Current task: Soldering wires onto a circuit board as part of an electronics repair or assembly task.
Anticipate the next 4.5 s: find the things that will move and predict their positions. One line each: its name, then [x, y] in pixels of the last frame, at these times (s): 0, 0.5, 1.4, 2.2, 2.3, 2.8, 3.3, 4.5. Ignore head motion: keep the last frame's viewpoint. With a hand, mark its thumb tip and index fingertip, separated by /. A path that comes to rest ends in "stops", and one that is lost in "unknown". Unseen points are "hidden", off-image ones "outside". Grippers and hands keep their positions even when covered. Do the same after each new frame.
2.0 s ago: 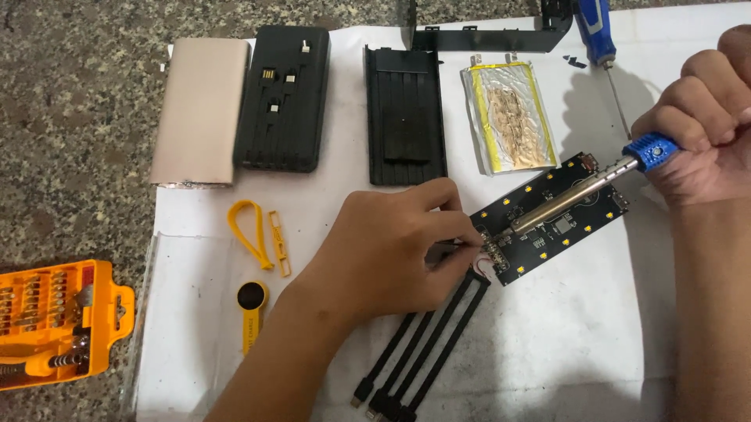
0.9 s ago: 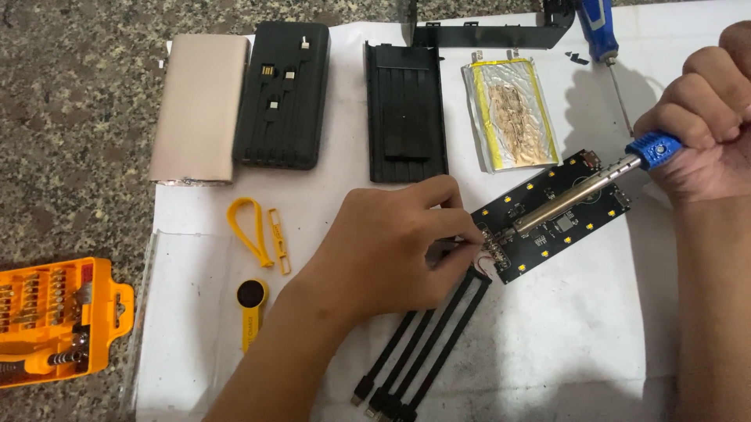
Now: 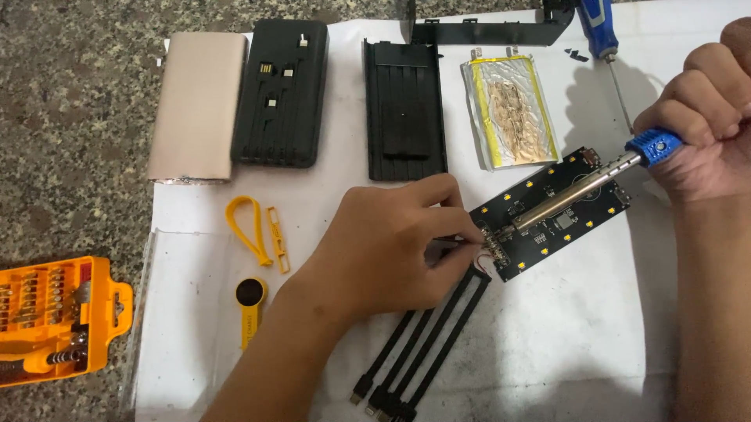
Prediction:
blue soldering iron: [652, 147] [653, 147] [656, 149] [654, 148] [655, 148] [655, 147] [657, 145] [668, 149]
right hand: outside outside outside outside outside outside [748, 39]/outside outside

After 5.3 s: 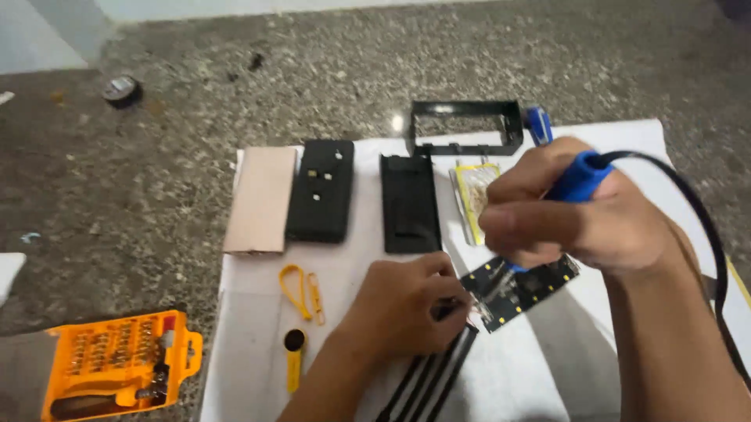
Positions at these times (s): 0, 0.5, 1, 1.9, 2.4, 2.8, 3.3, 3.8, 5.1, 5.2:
blue soldering iron: [522, 256] [547, 242] [566, 231] [552, 228] [558, 224] [537, 246] [551, 231] [553, 225] stops
black multi-connector cable bundle: [431, 375] [445, 356] [461, 344] [461, 345] [438, 366] [429, 384] [435, 371] stops
right hand: [481, 223]/[569, 224] [517, 272]/[582, 237] [536, 266]/[592, 222] [542, 239]/[578, 244] [554, 216]/[596, 214] [572, 203]/[618, 226] [577, 190]/[613, 198] [576, 183]/[610, 182] [566, 177]/[614, 189] [568, 179]/[611, 187]

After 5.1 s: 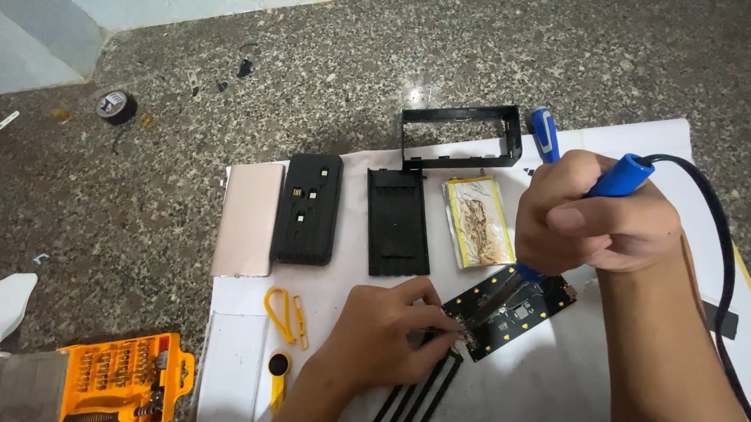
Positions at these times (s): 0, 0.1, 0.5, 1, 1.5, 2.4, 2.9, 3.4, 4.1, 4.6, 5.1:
right hand: [550, 224]/[604, 234] [550, 228]/[601, 233] [549, 226]/[604, 238] [548, 221]/[604, 237] [548, 222]/[600, 233] [547, 221]/[602, 231] [550, 220]/[601, 235] [549, 218]/[603, 232] [547, 216]/[603, 230] [563, 209]/[609, 208] [566, 176]/[606, 216]

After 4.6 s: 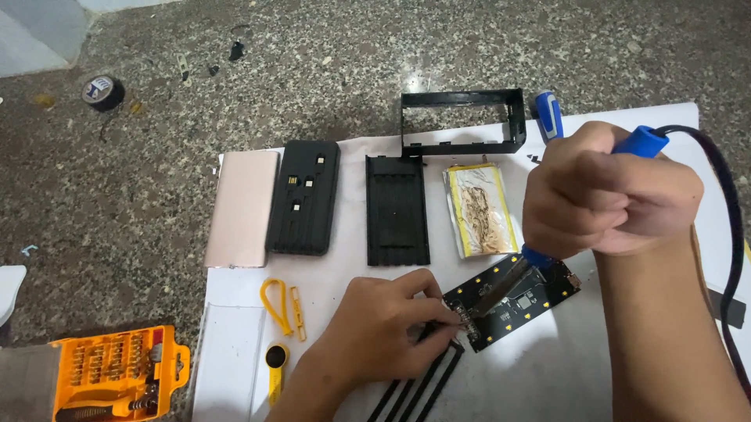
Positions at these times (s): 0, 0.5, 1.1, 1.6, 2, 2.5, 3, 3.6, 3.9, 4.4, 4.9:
right hand: [572, 194]/[621, 193] [576, 159]/[617, 201] [584, 162]/[622, 204] [574, 172]/[619, 203] [579, 171]/[621, 202] [569, 187]/[614, 206] [570, 189]/[613, 201] [565, 191]/[609, 202] stops

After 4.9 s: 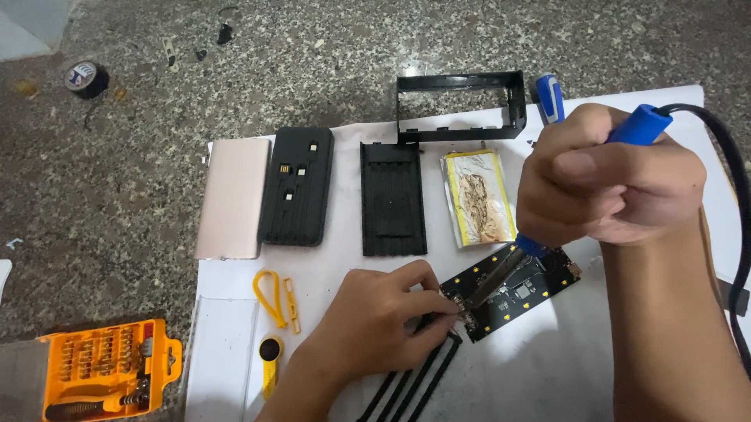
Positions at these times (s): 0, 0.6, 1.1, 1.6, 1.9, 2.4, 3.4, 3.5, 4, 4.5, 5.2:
blue soldering iron: [532, 243] [532, 243] [532, 242] [534, 240] [534, 241] [533, 241] [532, 233] [532, 231] [533, 223] [618, 182] [582, 178]
left hand: [450, 314]/[455, 314] [452, 314]/[456, 311] [450, 311]/[455, 313] [449, 314]/[453, 313] [452, 314]/[456, 312] [450, 315]/[456, 312] [447, 305]/[447, 305] [444, 305]/[446, 303] stops
right hand: [566, 174]/[615, 188] [564, 174]/[615, 186] [569, 170]/[615, 188] [565, 166]/[616, 183] [567, 163]/[618, 183] [565, 162]/[614, 181] [565, 148]/[615, 180] [566, 144]/[614, 181] [570, 134]/[619, 168] [723, 33]/[747, 122] [661, 45]/[682, 120]

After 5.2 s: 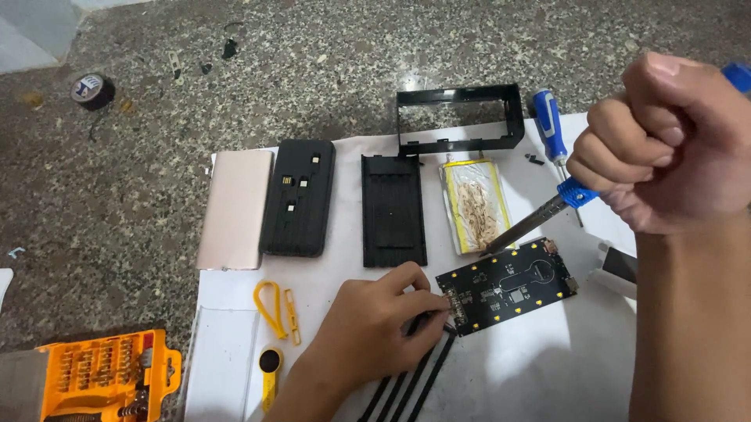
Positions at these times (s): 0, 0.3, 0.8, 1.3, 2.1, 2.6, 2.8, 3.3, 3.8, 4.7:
blue soldering iron: [577, 191] [575, 191] [583, 190] [541, 227] [526, 238] stops
right hand: [649, 66]/[672, 137] [647, 67]/[673, 136] [684, 50]/[701, 138] [591, 112]/[622, 164] [565, 134]/[602, 175] [562, 137]/[600, 178] [563, 140]/[597, 179] [564, 139]/[598, 179] [560, 140]/[598, 180] [556, 142]/[597, 177]

